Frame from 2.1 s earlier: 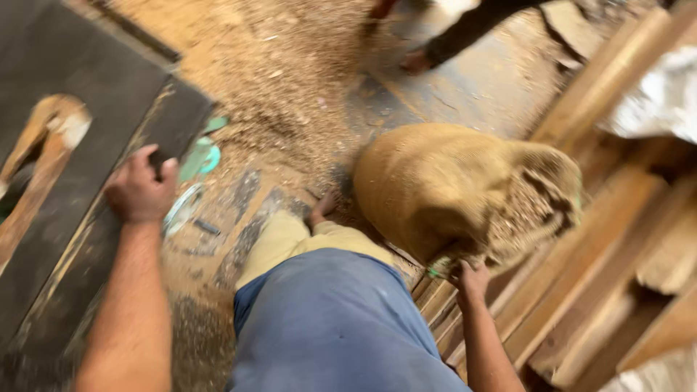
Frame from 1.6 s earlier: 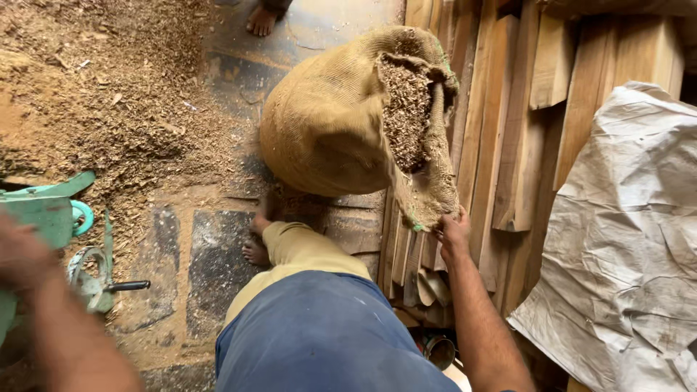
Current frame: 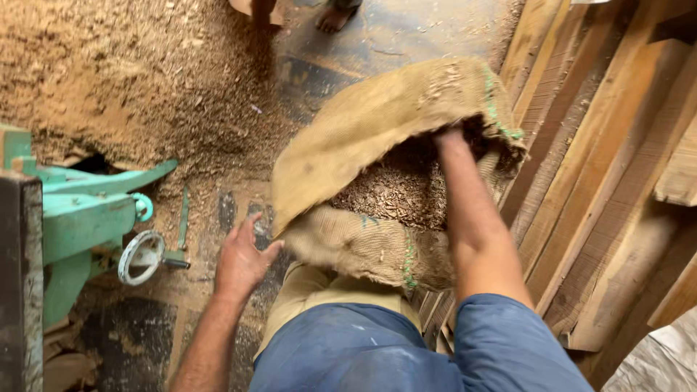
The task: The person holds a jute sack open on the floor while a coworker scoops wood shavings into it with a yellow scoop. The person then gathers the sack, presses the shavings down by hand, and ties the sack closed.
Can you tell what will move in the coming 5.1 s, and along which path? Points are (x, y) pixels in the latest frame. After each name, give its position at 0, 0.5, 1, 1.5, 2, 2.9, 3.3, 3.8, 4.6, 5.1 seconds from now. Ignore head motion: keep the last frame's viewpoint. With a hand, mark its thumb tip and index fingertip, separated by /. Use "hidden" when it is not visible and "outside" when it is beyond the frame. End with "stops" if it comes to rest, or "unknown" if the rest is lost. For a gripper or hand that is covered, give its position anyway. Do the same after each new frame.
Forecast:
jute sack with green stitching: (392, 174) (396, 173) (386, 182) (396, 167) (379, 168) (364, 161) (360, 152) (366, 149) (428, 189) (412, 181)
left hand: (278, 247)/(256, 223) (310, 240)/(292, 231) (291, 250)/(277, 231) (316, 232)/(309, 213) (250, 182)/(263, 181) (234, 164)/(256, 159) (234, 153)/(257, 147) (251, 139)/(271, 139) (280, 179)/(292, 176) (249, 170)/(260, 162)
right hand: (405, 129)/(427, 119) (349, 194)/(361, 193) (294, 234)/(289, 206) (352, 183)/(349, 170) (424, 81)/(425, 77) (404, 40)/(412, 41) (425, 131)/(450, 104) (473, 115)/(486, 101) (589, 110)/(575, 119) (579, 90)/(563, 103)

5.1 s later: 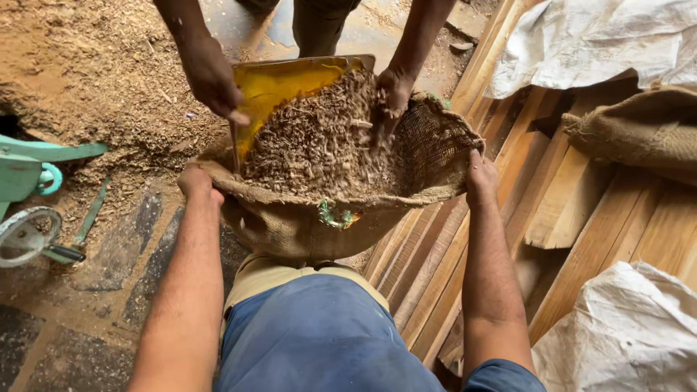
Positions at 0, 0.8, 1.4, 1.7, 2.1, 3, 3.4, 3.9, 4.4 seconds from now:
jute sack with green stitching: (343, 201) (328, 177) (350, 187) (282, 187) (324, 221) (329, 199) (295, 198) (295, 196) (300, 194)
left hand: (189, 161)/(202, 157) (181, 169)/(175, 173) (232, 213)/(230, 217) (118, 185)/(120, 180) (214, 203)/(218, 207) (201, 213)/(205, 229) (243, 230)/(255, 231) (236, 204)/(242, 220) (177, 200)/(169, 221)
right hand: (475, 152)/(465, 161) (465, 163)/(454, 174) (467, 195)/(459, 195) (412, 210)/(411, 207) (460, 253)/(449, 253) (464, 226)/(485, 217) (322, 179)/(346, 172) (273, 225)/(270, 204) (303, 219)/(320, 184)

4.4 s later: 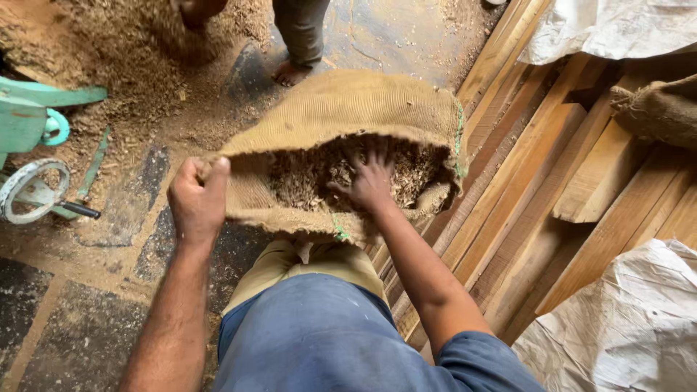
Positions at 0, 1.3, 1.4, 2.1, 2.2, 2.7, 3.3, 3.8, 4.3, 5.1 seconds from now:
jute sack with green stitching: (348, 158) (346, 160) (358, 154) (362, 146) (363, 144) (365, 167) (370, 170) (375, 164) (379, 149) (371, 150)
left hand: (220, 159)/(212, 182) (205, 138)/(205, 126) (224, 130)/(225, 124) (228, 82)/(218, 88) (227, 80)/(217, 91) (229, 85)/(227, 97) (235, 92)/(229, 103) (241, 88)/(238, 104) (259, 114)/(256, 108) (279, 168)/(287, 161)
right hand: (334, 182)/(352, 146) (429, 140)/(434, 143) (452, 118)/(462, 114) (479, 140)/(463, 100) (482, 139)/(463, 93) (487, 146)/(466, 98) (509, 173)/(483, 128) (507, 165)/(497, 124) (522, 156)/(529, 127) (419, 156)/(441, 134)

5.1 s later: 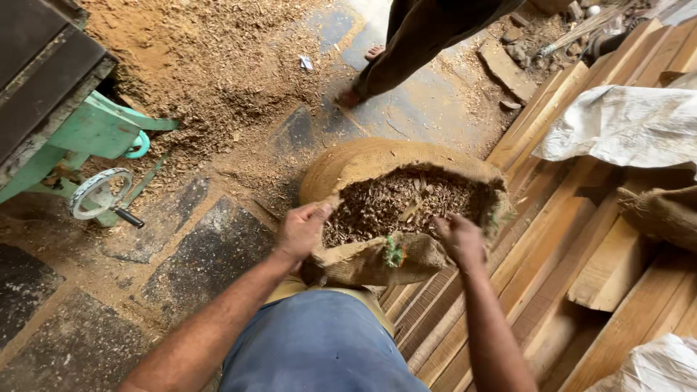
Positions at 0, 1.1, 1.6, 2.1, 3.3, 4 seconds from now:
jute sack with green stitching: (403, 209) (424, 217) (405, 224) (410, 218) (377, 208) (376, 204)
left hand: (327, 209)/(333, 205) (313, 221)/(314, 218) (311, 212)/(302, 208) (321, 227)/(319, 224) (399, 233)/(393, 248) (408, 260)/(383, 258)
right hand: (443, 223)/(464, 207) (421, 200)/(435, 181) (326, 241)/(352, 213) (360, 256)/(368, 225) (400, 251)/(372, 241) (404, 237)/(385, 228)

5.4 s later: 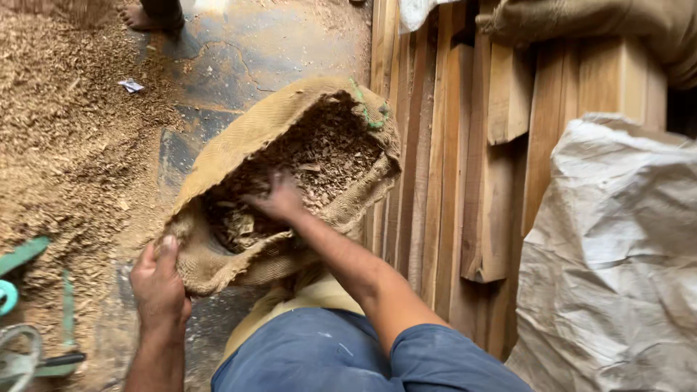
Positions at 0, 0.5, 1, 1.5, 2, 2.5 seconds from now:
jute sack with green stitching: (289, 185) (278, 183) (294, 174) (296, 170) (296, 175) (300, 170)
left hand: (169, 235)/(170, 233) (133, 228)/(126, 231) (171, 241)/(155, 236) (191, 240)/(180, 232) (231, 232)/(213, 219) (204, 196)/(203, 195)
right hand: (234, 201)/(268, 162) (286, 191)/(268, 183) (300, 162)/(296, 139) (295, 191)/(289, 172) (300, 187)/(291, 178) (292, 175)/(282, 162)

